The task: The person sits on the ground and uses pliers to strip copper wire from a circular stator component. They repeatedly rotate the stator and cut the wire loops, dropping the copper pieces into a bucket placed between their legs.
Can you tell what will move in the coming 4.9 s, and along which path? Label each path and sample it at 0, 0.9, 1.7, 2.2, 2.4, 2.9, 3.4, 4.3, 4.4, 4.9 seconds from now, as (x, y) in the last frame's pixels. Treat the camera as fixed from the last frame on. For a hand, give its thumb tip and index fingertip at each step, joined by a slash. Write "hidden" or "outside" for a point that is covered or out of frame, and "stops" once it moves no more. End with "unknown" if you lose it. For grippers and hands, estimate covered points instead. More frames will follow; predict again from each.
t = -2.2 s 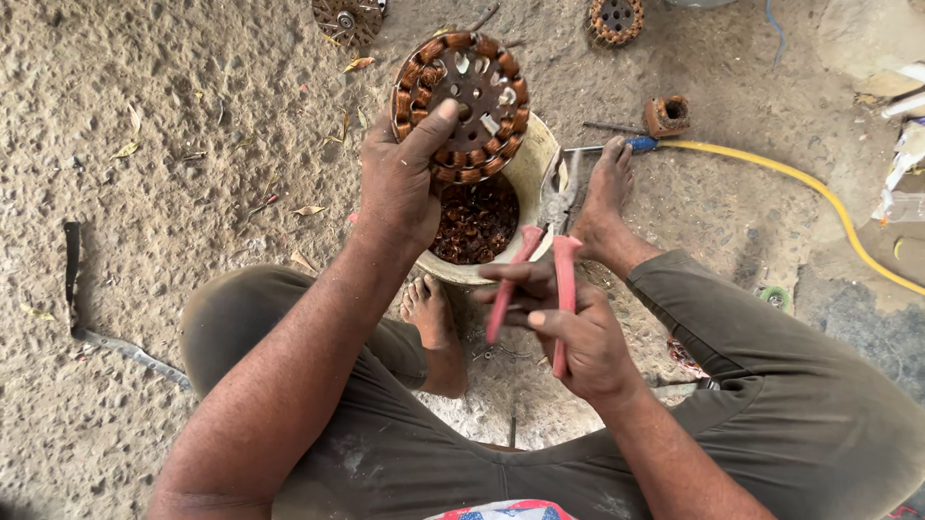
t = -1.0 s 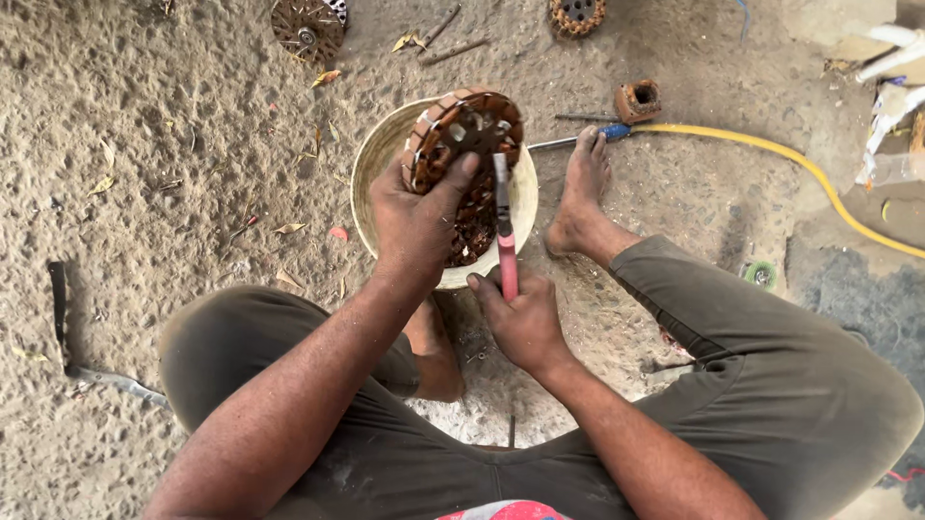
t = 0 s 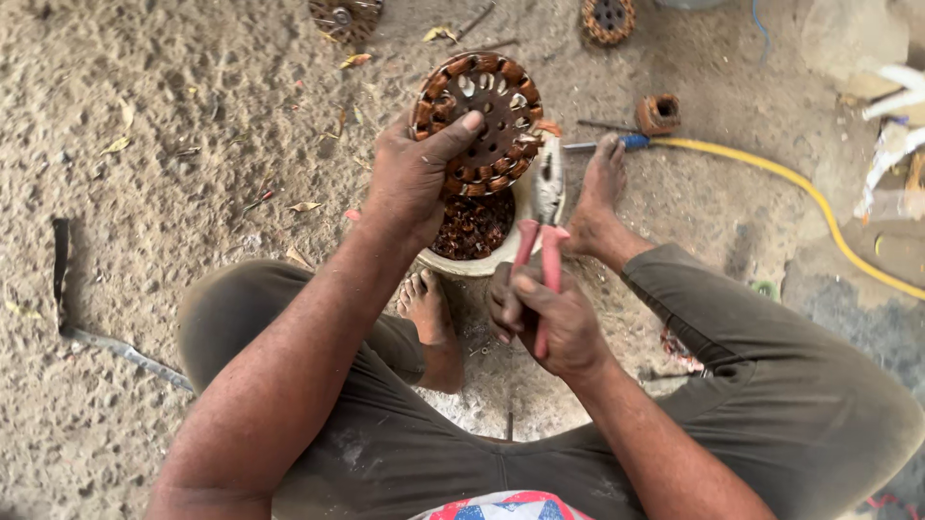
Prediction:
round stator with copper windings: (477, 123) (463, 110) (498, 119) (513, 114) (515, 117) (469, 116) (434, 88) (502, 105) (497, 107) (511, 110)
pliers with pink handles: (545, 231) (511, 254) (539, 240) (548, 259) (541, 237) (521, 221) (508, 252) (533, 234) (530, 232) (549, 235)
left hand: (473, 120)/(463, 101) (463, 112)/(445, 88) (473, 122)/(477, 95) (493, 137)/(504, 100) (517, 149)/(504, 122) (474, 135)/(460, 117) (431, 92)/(420, 75) (491, 121)/(491, 91) (489, 123)/(490, 89) (506, 140)/(502, 110)
right hand: (523, 280)/(518, 311) (521, 306)/(491, 284) (556, 301)/(504, 290) (555, 312)/(514, 297) (525, 280)/(509, 270) (524, 253)/(543, 247) (493, 296)/(475, 303) (556, 295)/(489, 275) (558, 295)/(502, 287) (562, 295)/(521, 267)

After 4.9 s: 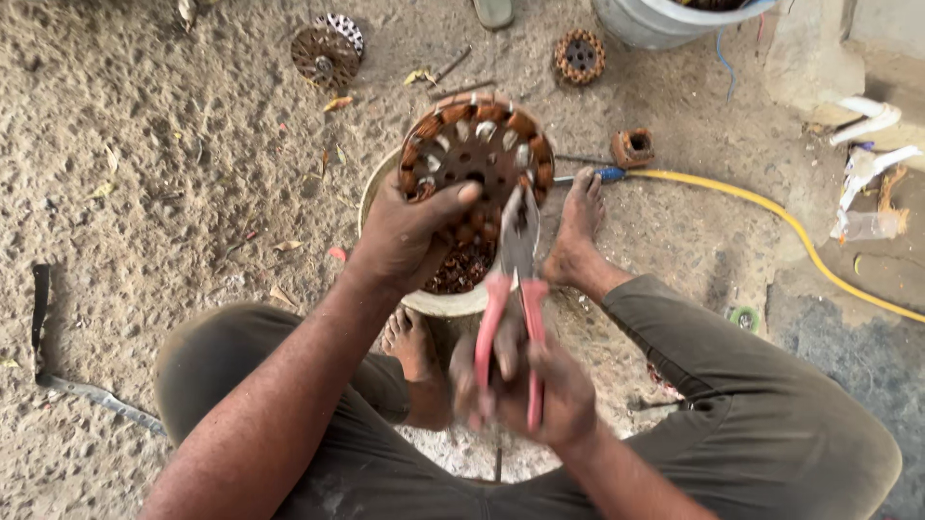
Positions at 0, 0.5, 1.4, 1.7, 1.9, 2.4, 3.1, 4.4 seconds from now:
round stator with copper windings: (477, 162) (452, 173) (428, 153) (457, 163) (463, 162) (477, 182) (453, 176) (467, 177)
pliers with pink handles: (516, 283) (484, 262) (503, 277) (494, 283) (502, 287) (521, 329) (500, 263) (516, 303)
left hand: (472, 191)/(470, 160) (460, 194)/(446, 174) (432, 170)/(411, 138) (457, 186)/(444, 150) (459, 186)/(446, 147) (443, 199)/(465, 145) (450, 188)/(442, 155) (470, 219)/(462, 175)
right hand: (530, 343)/(491, 314) (483, 297)/(489, 277) (496, 358)/(463, 317) (507, 346)/(459, 324) (535, 336)/(492, 360) (543, 412)/(534, 452) (482, 320)/(480, 313) (491, 385)/(466, 385)

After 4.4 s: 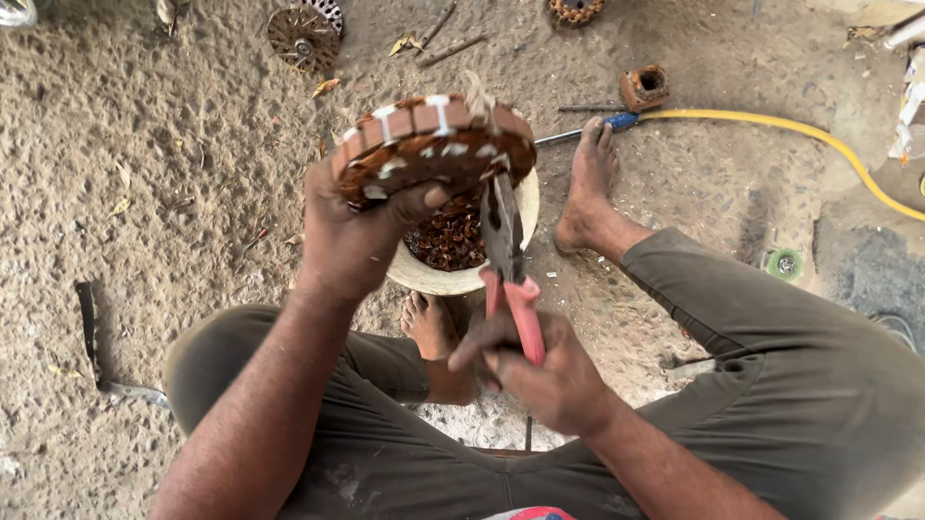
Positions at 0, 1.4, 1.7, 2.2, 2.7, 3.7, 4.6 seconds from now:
round stator with copper windings: (434, 152) (427, 155) (442, 155) (435, 158) (437, 141) (467, 188) (412, 153)
pliers with pink handles: (510, 277) (510, 221) (504, 228) (503, 269) (520, 240) (503, 253) (485, 257)
left hand: (442, 196)/(430, 149) (436, 168)/(429, 168) (453, 171)/(436, 167) (414, 167)/(424, 160) (428, 154)/(430, 138) (453, 211)/(446, 181) (394, 152)/(387, 132)
right hand: (492, 364)/(465, 367) (511, 273)/(514, 226) (506, 280)/(503, 264) (499, 366)/(499, 362) (520, 323)/(504, 301) (491, 303)/(497, 295) (491, 321)/(481, 322)

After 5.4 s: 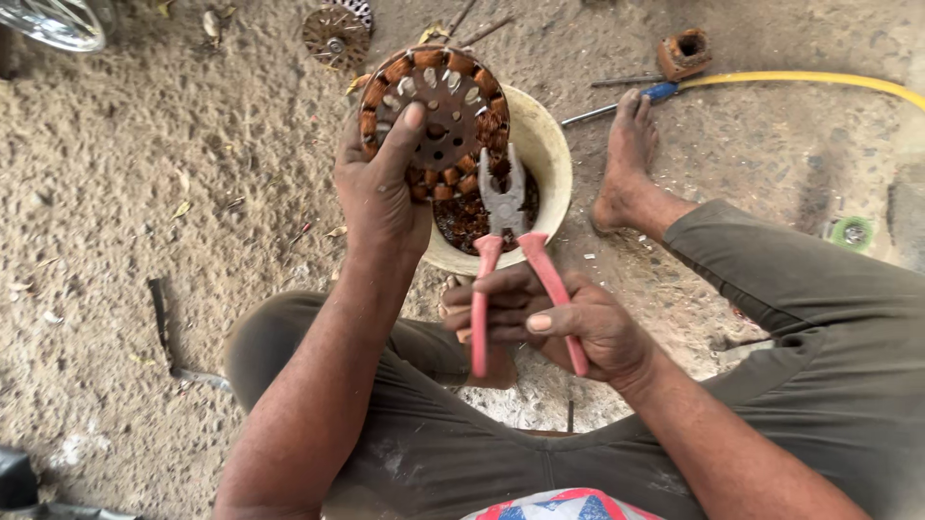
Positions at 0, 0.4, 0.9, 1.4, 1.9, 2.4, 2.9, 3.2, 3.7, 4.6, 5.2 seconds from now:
round stator with copper windings: (434, 123) (466, 128) (466, 117) (457, 117) (484, 144) (465, 137) (453, 127) (476, 144) (474, 130) (485, 146) (497, 171)
pliers with pink handles: (509, 243) (529, 244) (523, 214) (523, 211) (532, 222) (553, 197) (525, 233) (540, 226) (535, 209) (537, 220) (523, 267)
left hand: (413, 117)/(399, 91) (448, 138)/(438, 88) (469, 134)/(449, 111) (448, 138)/(435, 94) (475, 167)/(464, 114) (467, 147)/(462, 118) (456, 144)/(446, 107) (475, 157)/(476, 125) (470, 154)/(462, 117) (490, 169)/(473, 140) (483, 170)/(498, 145)
right hand: (537, 326)/(483, 281) (555, 295)/(522, 314) (509, 255)/(510, 247) (513, 259)/(526, 257) (526, 285)/(525, 258) (558, 239)/(570, 222) (541, 296)/(517, 270) (562, 275)/(527, 270) (518, 260)/(533, 272) (519, 263)/(526, 253) (510, 347)/(501, 326)

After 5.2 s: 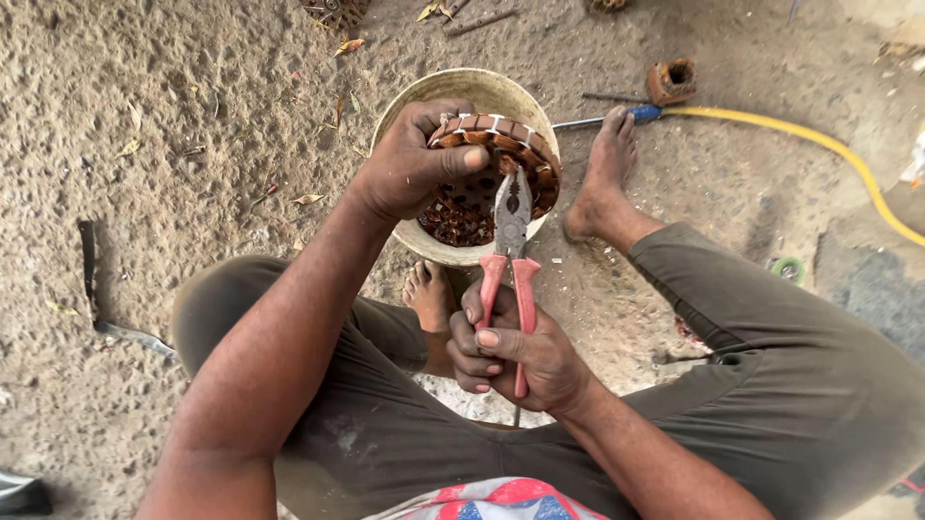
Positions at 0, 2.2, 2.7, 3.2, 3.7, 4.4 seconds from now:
round stator with copper windings: (494, 163) (442, 180) (484, 141) (440, 146) (458, 163) (463, 152)
pliers with pink handles: (509, 263) (514, 246) (556, 203) (516, 233) (526, 191) (518, 219)
left hand: (482, 160)/(498, 138) (454, 141)/(448, 134) (464, 104)/(474, 109) (440, 109)/(434, 110) (459, 129)/(449, 126) (477, 133)/(471, 109)
right hand: (486, 340)/(478, 318) (500, 314)/(514, 310) (547, 271)/(534, 247) (524, 285)/(525, 248) (528, 249)/(540, 205) (507, 304)/(508, 281)

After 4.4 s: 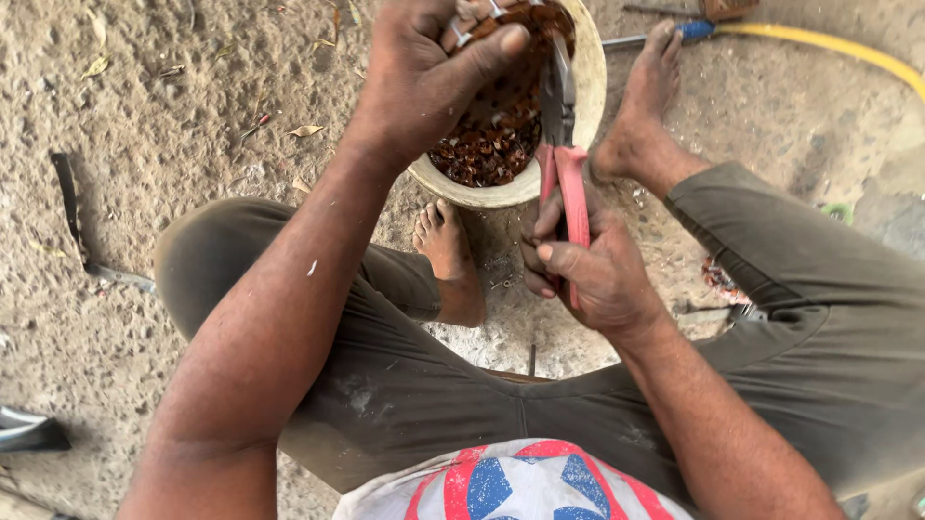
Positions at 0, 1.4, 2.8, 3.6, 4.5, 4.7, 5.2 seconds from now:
round stator with copper windings: (499, 65) (439, 128) (445, 102) (465, 72) (440, 98) (443, 115) (460, 119)
pliers with pink handles: (561, 153) (526, 181) (512, 186) (552, 166) (545, 182) (526, 197) (538, 210)
left hand: (520, 38)/(511, 6) outside/(460, 75) outside/(430, 34) outside/(419, 21) outside/(452, 37) outside/(461, 60) outside/(481, 62)
right hand: (544, 254)/(545, 227) (528, 260)/(521, 193) (507, 241)/(514, 226) (539, 247)/(522, 247) (551, 261)/(553, 217) (534, 273)/(531, 223) (547, 280)/(564, 260)

